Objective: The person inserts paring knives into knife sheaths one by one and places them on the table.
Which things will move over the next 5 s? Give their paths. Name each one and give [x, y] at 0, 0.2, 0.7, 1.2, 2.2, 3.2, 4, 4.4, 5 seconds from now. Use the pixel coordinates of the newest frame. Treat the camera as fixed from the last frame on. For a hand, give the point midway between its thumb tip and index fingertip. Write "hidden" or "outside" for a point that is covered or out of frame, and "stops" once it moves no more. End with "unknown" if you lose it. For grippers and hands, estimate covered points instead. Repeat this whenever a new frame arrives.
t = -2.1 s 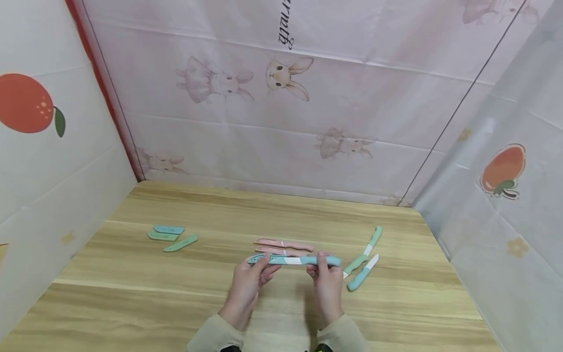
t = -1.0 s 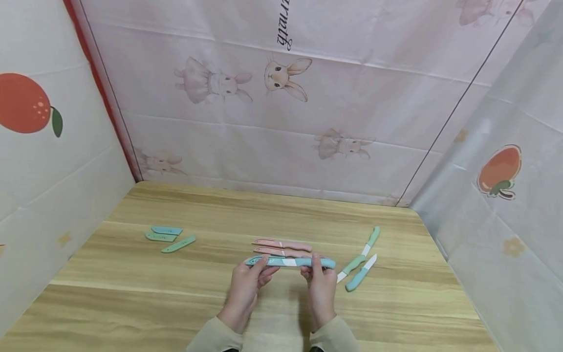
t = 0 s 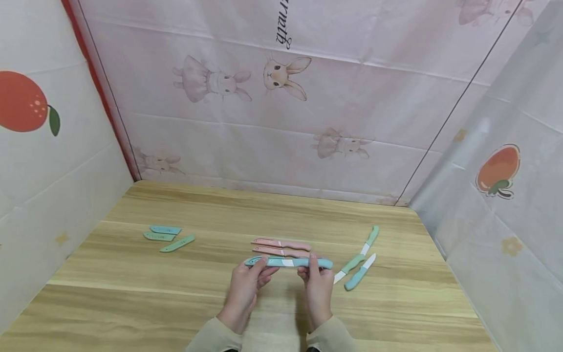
blue paring knife: [301, 262] [301, 262] [300, 263] [300, 263] [300, 258] [290, 265] stops
left hand: [264, 256] [265, 257] [265, 256] [265, 257] [272, 255] [261, 261] [258, 252] [188, 225] [159, 231]
right hand: [308, 255] [308, 256] [306, 255] [305, 256] [306, 252] [297, 265] [297, 265] [298, 264] [308, 262]

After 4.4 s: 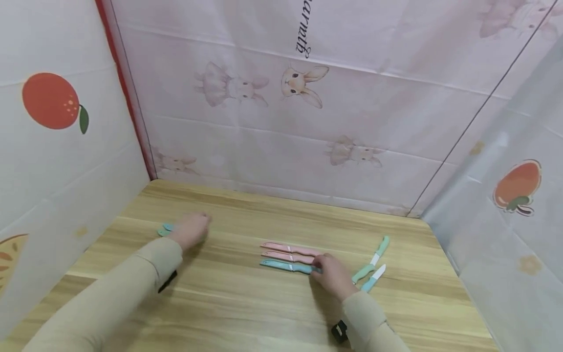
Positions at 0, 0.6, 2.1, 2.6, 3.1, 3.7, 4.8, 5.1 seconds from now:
blue paring knife: [372, 281] [372, 281] [372, 281] [369, 285] [371, 293] [371, 302] [360, 261] [347, 264]
blue knife sheath: [169, 226] [182, 229] [226, 228] [242, 245] [251, 256] [263, 260] [277, 264] [279, 265]
left hand: [201, 225] [173, 229] [223, 229] [241, 245] [249, 255] [263, 255] [275, 256] [276, 256]
right hand: [308, 270] [317, 267] [375, 267] [362, 283] [363, 295] [358, 296] [364, 249] [352, 253]

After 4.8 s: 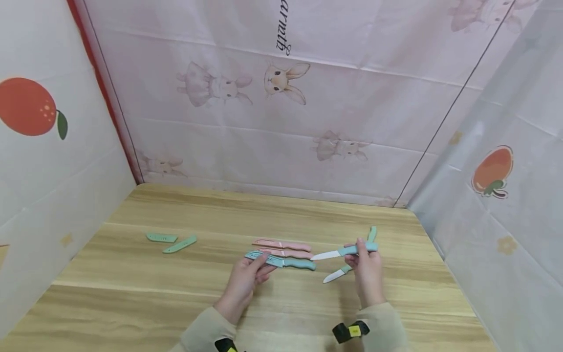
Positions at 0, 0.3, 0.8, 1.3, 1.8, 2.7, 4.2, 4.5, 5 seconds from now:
blue paring knife: [347, 251] [334, 255] [323, 261] [321, 259] [315, 262] [309, 263] [305, 263] stops
right hand: [351, 240] [340, 245] [329, 251] [327, 249] [320, 253] [316, 256] [312, 256] stops

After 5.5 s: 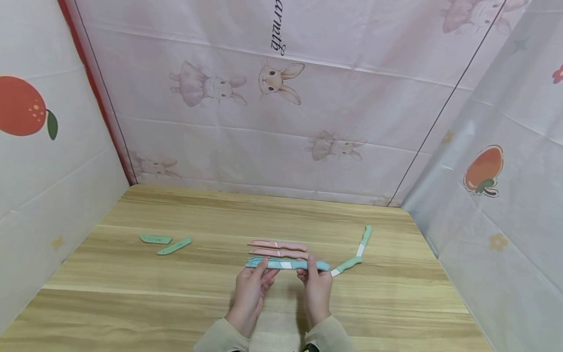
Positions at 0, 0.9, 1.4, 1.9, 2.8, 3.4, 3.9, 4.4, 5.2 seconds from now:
blue paring knife: [298, 265] [294, 265] [293, 266] [295, 263] [290, 264] [287, 274] stops
left hand: [263, 257] [265, 259] [266, 260] [268, 258] [255, 268] [252, 274] [254, 268] [245, 261] [150, 239]
right hand: [305, 258] [302, 259] [301, 259] [302, 256] [304, 259] [299, 276] [301, 275] [302, 274] [350, 257]

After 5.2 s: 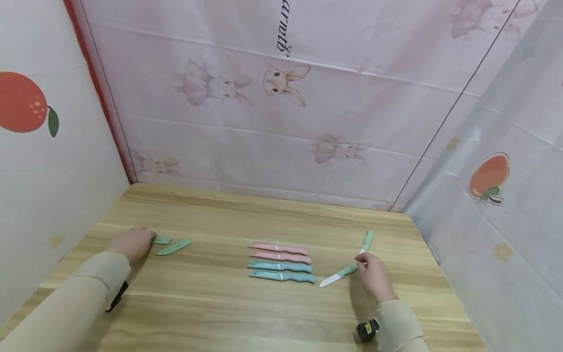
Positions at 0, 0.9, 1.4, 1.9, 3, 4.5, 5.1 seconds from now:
green paring knife: [343, 273] [343, 276] [346, 288] [342, 299] [329, 259] [312, 266] [306, 265]
green knife sheath: [159, 240] [158, 228] [206, 229] [225, 241] [258, 261] stops
left hand: [150, 239] [150, 235] [202, 229] [224, 239] [256, 255] stops
right hand: [352, 261] [346, 275] [350, 286] [345, 298] [338, 251] [320, 257] [314, 256]

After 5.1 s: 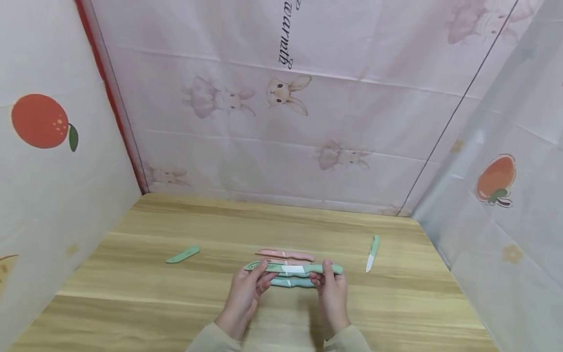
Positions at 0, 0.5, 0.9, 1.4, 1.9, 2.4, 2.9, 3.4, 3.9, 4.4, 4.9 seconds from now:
green knife sheath: [264, 267] [264, 268] [265, 268] [269, 268] [269, 269] [269, 269] [271, 269] [271, 269] [272, 270] stops
left hand: [264, 261] [265, 261] [265, 261] [268, 261] [269, 262] [269, 262] [271, 262] [271, 263] [272, 263] [273, 264] [275, 266]
right hand: [320, 261] [320, 261] [319, 262] [321, 261] [320, 262] [318, 263] [318, 263] [317, 263] [316, 263] [315, 265] [312, 268]

